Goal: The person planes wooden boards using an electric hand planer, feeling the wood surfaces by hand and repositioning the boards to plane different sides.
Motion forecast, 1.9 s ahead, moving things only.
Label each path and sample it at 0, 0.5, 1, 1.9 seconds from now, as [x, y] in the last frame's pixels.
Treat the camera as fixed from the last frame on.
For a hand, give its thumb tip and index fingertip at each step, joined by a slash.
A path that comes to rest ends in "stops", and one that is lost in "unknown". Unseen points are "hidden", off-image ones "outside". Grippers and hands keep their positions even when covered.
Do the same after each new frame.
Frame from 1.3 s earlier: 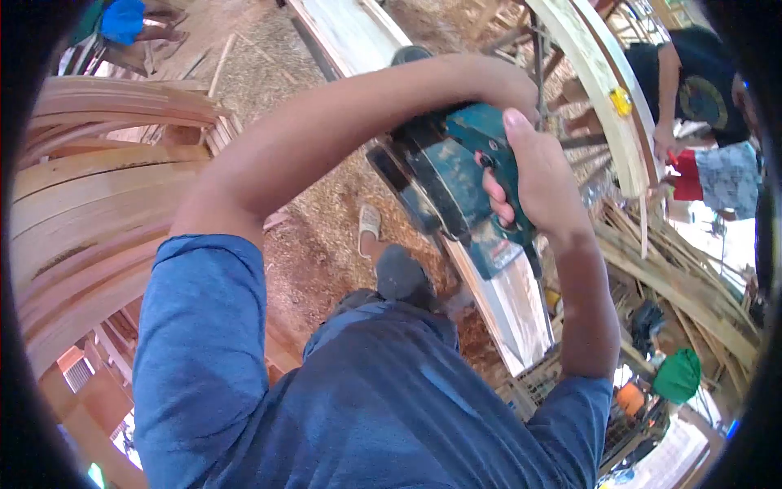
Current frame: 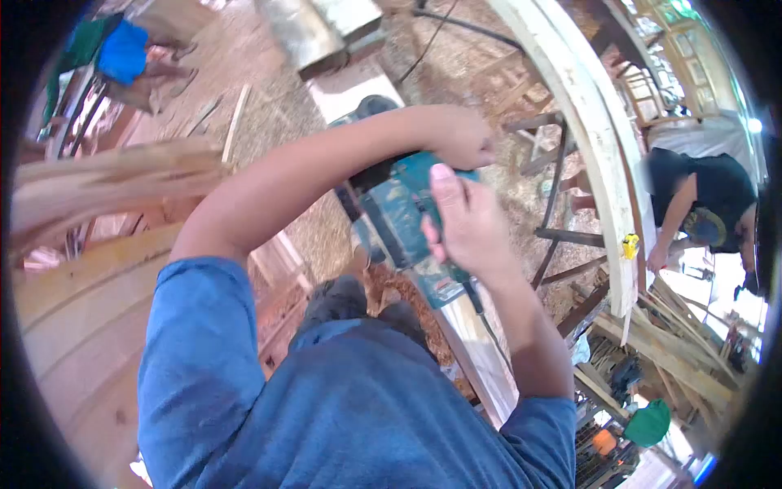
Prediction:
teal electric hand planer: [398, 205] [370, 126] [390, 141] [587, 352]
left hand: [488, 163]/[469, 159] [444, 83]/[437, 86] [444, 70]/[429, 58] [390, 177]/[372, 143]
right hand: [438, 166]/[425, 209] [360, 72]/[365, 99] [359, 101]/[378, 111] [577, 366]/[583, 346]

